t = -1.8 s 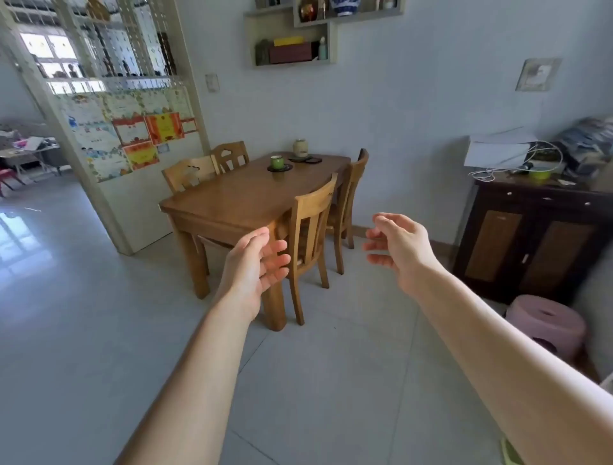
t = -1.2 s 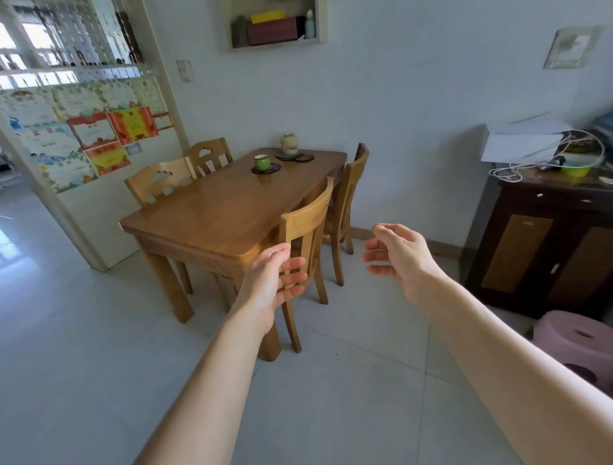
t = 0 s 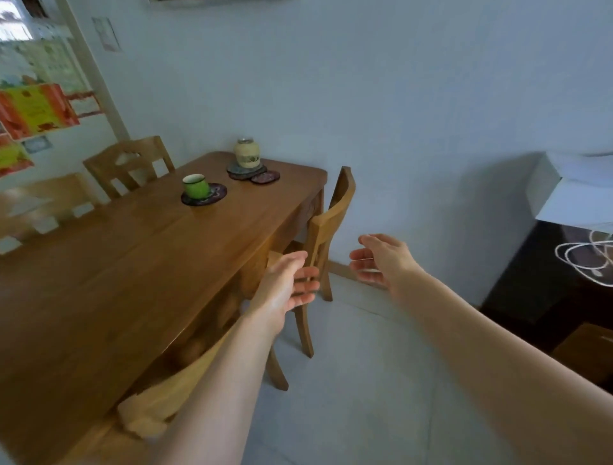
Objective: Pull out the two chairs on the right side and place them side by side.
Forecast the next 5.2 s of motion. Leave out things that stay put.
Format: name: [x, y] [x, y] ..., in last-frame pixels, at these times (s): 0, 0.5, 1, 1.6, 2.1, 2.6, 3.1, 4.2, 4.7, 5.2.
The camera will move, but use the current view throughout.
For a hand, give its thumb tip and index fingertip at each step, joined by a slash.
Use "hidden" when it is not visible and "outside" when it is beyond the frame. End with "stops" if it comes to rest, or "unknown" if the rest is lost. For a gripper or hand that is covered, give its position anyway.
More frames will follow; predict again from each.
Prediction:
wooden dining chair: [323, 240] [323, 240] [323, 248] [319, 260] [331, 260] [362, 272] [390, 282] [436, 296] [437, 297] [440, 300]
left hand: [300, 255]/[307, 253] [321, 207]/[321, 209] [338, 211]/[333, 211] [336, 220]/[331, 220] [366, 229]/[361, 225] [420, 243]/[417, 239] [471, 263]/[468, 250] [570, 284]/[553, 265] [575, 287]/[555, 264] [579, 293]/[558, 269]
right hand: [363, 237]/[358, 241] [356, 190]/[359, 196] [349, 188]/[352, 195] [338, 198]/[340, 206] [369, 208]/[372, 209] [419, 217]/[421, 221] [468, 230]/[468, 234] [557, 246]/[556, 247] [559, 243]/[565, 248] [567, 244]/[575, 248]

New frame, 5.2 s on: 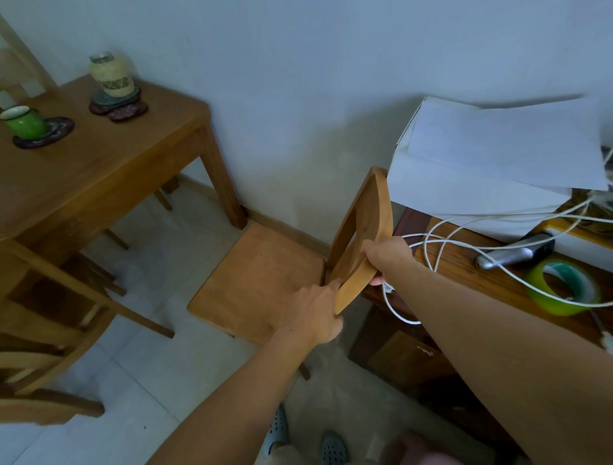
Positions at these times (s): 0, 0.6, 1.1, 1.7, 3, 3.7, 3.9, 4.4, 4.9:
wooden dining chair: [53, 326] [53, 326] [53, 326] [53, 326] [46, 350] [92, 421] [103, 444] outside outside
left hand: [345, 312]/[341, 277] [342, 316]/[340, 281] [288, 287]/[283, 298] [31, 296]/[51, 290] outside outside outside outside outside
right hand: [364, 244]/[377, 249] [369, 249]/[389, 235] [267, 255]/[263, 265] [33, 280]/[23, 289] outside outside outside outside outside

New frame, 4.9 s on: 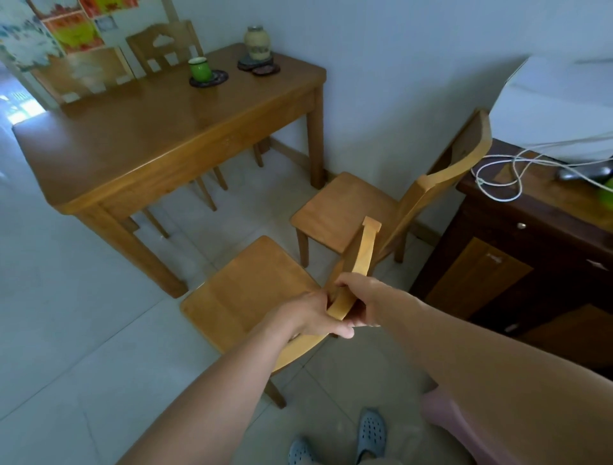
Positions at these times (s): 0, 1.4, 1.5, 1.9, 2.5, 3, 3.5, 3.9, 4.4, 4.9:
wooden dining chair: [388, 203] [395, 199] [394, 198] [397, 204] [384, 211] [384, 218] [384, 219] [385, 215] [379, 218] [377, 221]
wooden dining chair: [278, 312] [270, 280] [270, 280] [270, 280] [270, 280] [270, 280] [270, 280] [281, 307] [282, 317] [274, 329]
left hand: [355, 332]/[343, 313] [432, 199]/[421, 175] [438, 196]/[433, 176] [426, 197]/[425, 188] [381, 214]/[378, 211] [394, 230]/[389, 230] [398, 233]/[399, 222] [380, 279]/[347, 236] [364, 281]/[340, 307] [351, 318]/[329, 347]
right hand: [334, 288]/[333, 295] [434, 164]/[435, 179] [439, 162]/[439, 176] [435, 170]/[444, 177] [399, 191]/[412, 200] [407, 209]/[420, 214] [407, 211]/[423, 217] [383, 213]/[387, 230] [387, 212]/[405, 223] [365, 216]/[376, 249]

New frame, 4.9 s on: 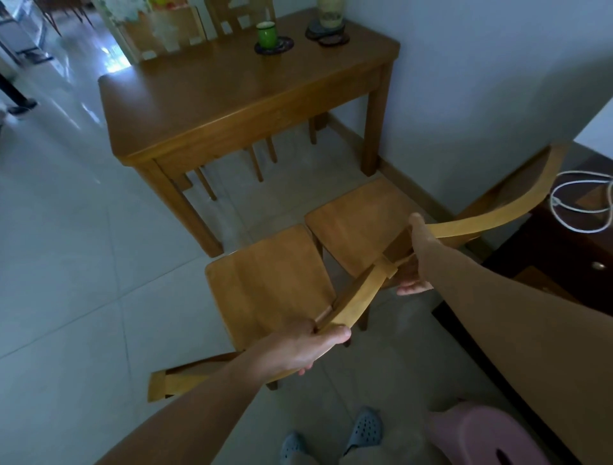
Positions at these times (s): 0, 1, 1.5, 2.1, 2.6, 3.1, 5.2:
wooden dining chair: [412, 225] [404, 239] [404, 239] [427, 210] [415, 235] [401, 269] [358, 312]
wooden dining chair: [283, 312] [262, 357] [264, 350] [281, 329] [281, 329] [281, 329] [284, 350]
left hand: [350, 327]/[324, 348] [324, 404]/[304, 415] [359, 336]/[334, 319] [422, 241]/[420, 239] [387, 266]/[388, 266] [376, 308]/[371, 306] [296, 462]/[305, 435]
right hand: [396, 219]/[402, 257] [342, 331]/[350, 329] [380, 278]/[384, 308] [476, 207]/[487, 212] [452, 235]/[463, 241] [448, 279]/[457, 284] [320, 371]/[338, 364]

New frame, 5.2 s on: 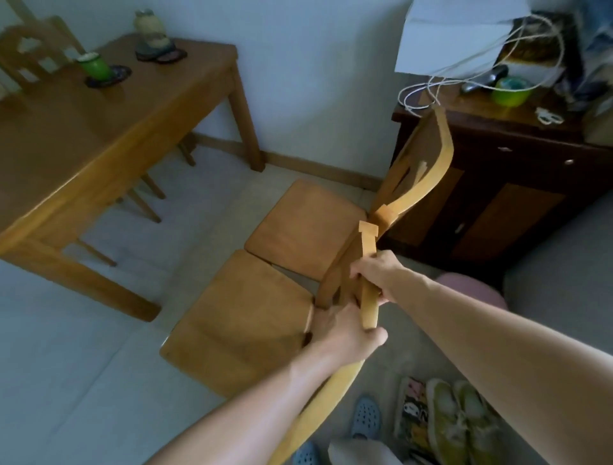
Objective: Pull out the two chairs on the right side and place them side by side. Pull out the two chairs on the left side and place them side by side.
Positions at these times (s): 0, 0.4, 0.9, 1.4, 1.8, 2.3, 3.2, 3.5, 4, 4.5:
wooden dining chair: [354, 211] [354, 211] [363, 202] [373, 200] [373, 203] [362, 208] [362, 208] [362, 208] hidden hidden
wooden dining chair: [287, 336] [301, 344] [299, 343] [299, 343] [299, 343] [299, 343] [299, 343] [299, 343] hidden hidden
left hand: [382, 330]/[372, 319] [428, 341]/[398, 309] [429, 246]/[373, 204] [407, 243]/[392, 216] [415, 238]/[407, 224] [318, 216]/[308, 207] outside outside unknown
right hand: [351, 275]/[358, 268] [381, 275]/[391, 267] [375, 195]/[395, 210] [396, 210]/[410, 208] [401, 209]/[436, 203] [337, 199]/[330, 189] outside outside outside outside

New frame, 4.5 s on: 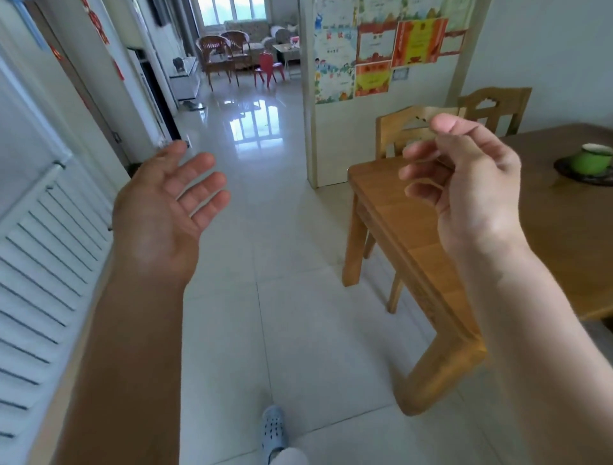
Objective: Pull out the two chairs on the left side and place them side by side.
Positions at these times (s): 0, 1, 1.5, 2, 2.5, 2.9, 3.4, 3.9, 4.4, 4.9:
wooden dining chair: [493, 115] [493, 115] [493, 115] [493, 115] [493, 115] [493, 115] [478, 119] [480, 116] [458, 102] [445, 95]
left hand: [173, 155]/[186, 148] [296, 68]/[299, 69] [332, 69]/[337, 70] [358, 59]/[361, 58] [418, 63]/[420, 63] [457, 76]/[457, 75] [484, 92]/[483, 100] [478, 95]/[480, 95] [459, 84]/[459, 83] [449, 76]/[446, 82]
right hand: [445, 135]/[431, 120] [342, 65]/[339, 60] [359, 63]/[358, 61] [380, 62]/[378, 59] [439, 64]/[438, 62] [466, 78]/[467, 82] [466, 101]/[469, 102] [463, 103]/[467, 104] [442, 87]/[443, 88] [429, 76]/[431, 77]

